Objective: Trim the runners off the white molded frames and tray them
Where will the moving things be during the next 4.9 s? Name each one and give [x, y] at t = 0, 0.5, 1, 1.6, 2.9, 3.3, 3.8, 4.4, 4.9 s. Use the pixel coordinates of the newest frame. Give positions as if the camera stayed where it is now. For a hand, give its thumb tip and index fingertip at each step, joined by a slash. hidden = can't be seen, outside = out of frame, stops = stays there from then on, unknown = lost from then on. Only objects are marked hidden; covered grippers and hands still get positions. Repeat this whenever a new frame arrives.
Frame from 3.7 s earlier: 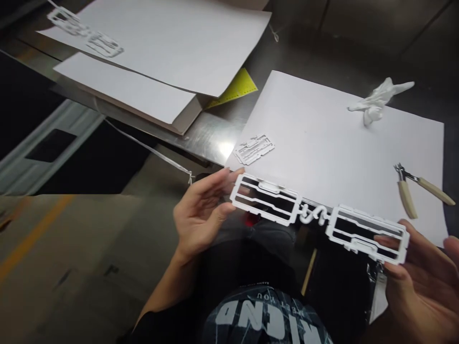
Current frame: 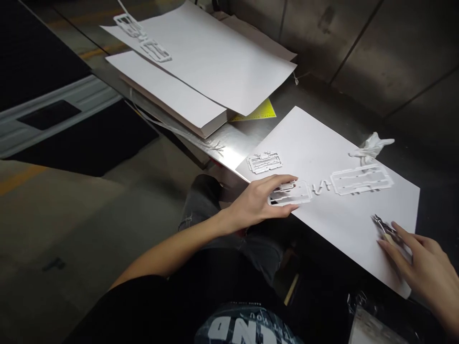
white molded plastic frame: [290, 193] [312, 204] [314, 216] [315, 217] [266, 163] stops
white molded plastic frame: [361, 180] [412, 200] [406, 218] [393, 212] [328, 230] [323, 221] [309, 208] [314, 218] [312, 215]
white S-shaped plastic runner: [321, 186] [352, 201] [352, 214] [348, 213] [373, 215] [371, 216] [350, 202] [355, 214] [350, 210]
beige-handled flush cutters: [389, 232] [359, 239] [347, 234] [343, 230] [409, 234] [407, 237] [363, 238] [352, 237] [346, 225]
left hand: [296, 207]/[297, 180] [314, 218]/[321, 189] [315, 228]/[328, 202] [317, 230]/[329, 205] [323, 239]/[333, 186] [325, 249]/[325, 208] [305, 225]/[316, 193] [307, 232]/[319, 201] [309, 228]/[319, 198]
right hand: [381, 237]/[389, 225] [350, 245]/[339, 225] [347, 243]/[331, 233] [345, 237]/[336, 242] [356, 224]/[370, 228] [357, 224]/[369, 226] [347, 241]/[338, 233] [348, 244]/[332, 235] [344, 234]/[335, 240]

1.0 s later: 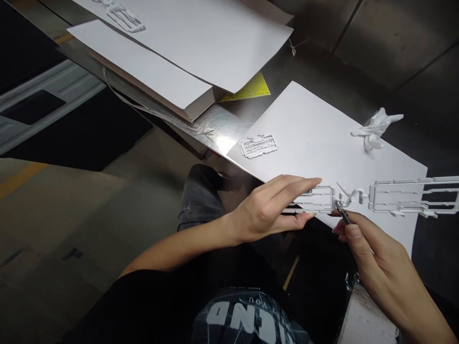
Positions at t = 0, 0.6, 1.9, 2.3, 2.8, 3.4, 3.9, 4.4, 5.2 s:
white molded plastic frame: [310, 200] [312, 201] [259, 146] [259, 146] [259, 146] [259, 146] [259, 146] [259, 146] [265, 147]
white molded plastic frame: [416, 197] [399, 192] [326, 214] [320, 205] [304, 192] [310, 202] [309, 199] [305, 194] [267, 147]
white S-shaped plastic runner: [352, 197] [348, 196] [376, 197] [374, 198] [351, 184] [355, 196] [351, 193] [312, 128] [312, 128]
beige-handled flush cutters: [346, 218] [342, 214] [414, 216] [411, 219] [363, 221] [351, 221] [346, 209] [347, 212] [357, 194]
small stack of white molded frames: [258, 145] [258, 145] [258, 145] [258, 145] [258, 145] [258, 145] [258, 145] [258, 145] [265, 152]
left hand: [312, 213]/[325, 184] [314, 215]/[326, 187] [320, 224]/[331, 165] [322, 234]/[322, 191] [301, 210]/[311, 174] [303, 217]/[316, 184] [305, 213]/[316, 180] [304, 212]/[310, 178] [261, 158]/[257, 135]
right hand: [346, 227]/[330, 218] [343, 221]/[334, 227] [356, 207]/[372, 211] [357, 207]/[371, 209] [346, 225]/[337, 218] [346, 228]/[330, 219] [343, 218]/[334, 224] [347, 216]/[331, 191] [332, 180]/[348, 161]

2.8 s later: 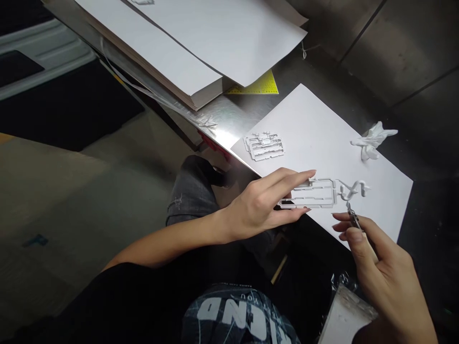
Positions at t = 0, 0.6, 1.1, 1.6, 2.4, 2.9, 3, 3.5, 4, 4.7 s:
white molded plastic frame: [265, 144] [265, 144] [265, 144] [265, 144] [270, 146] [277, 201] [279, 213] [289, 290] [289, 343] outside
white molded plastic frame: [310, 193] [315, 204] [312, 200] [308, 196] [271, 146] [279, 200] [281, 213] [292, 290] outside outside
white S-shaped plastic runner: [352, 189] [355, 202] [350, 198] [319, 132] [319, 132] hidden hidden hidden hidden hidden
beige-handled flush cutters: [358, 226] [347, 225] [342, 213] [343, 216] [351, 200] stops
small stack of white molded frames: [264, 149] [264, 149] [264, 149] [264, 149] [269, 150] [275, 203] [277, 215] [284, 286] [285, 337] [327, 342]
left hand: [304, 210]/[320, 177] [305, 217]/[322, 186] [307, 213]/[322, 183] [305, 213]/[314, 181] [265, 156]/[263, 132] unknown
right hand: [345, 228]/[335, 220] [346, 231]/[329, 221] [342, 221]/[331, 226] [346, 219]/[331, 194] [330, 185]/[346, 167] [363, 203]/[338, 195] [440, 282]/[396, 244] outside outside/[309, 340] outside

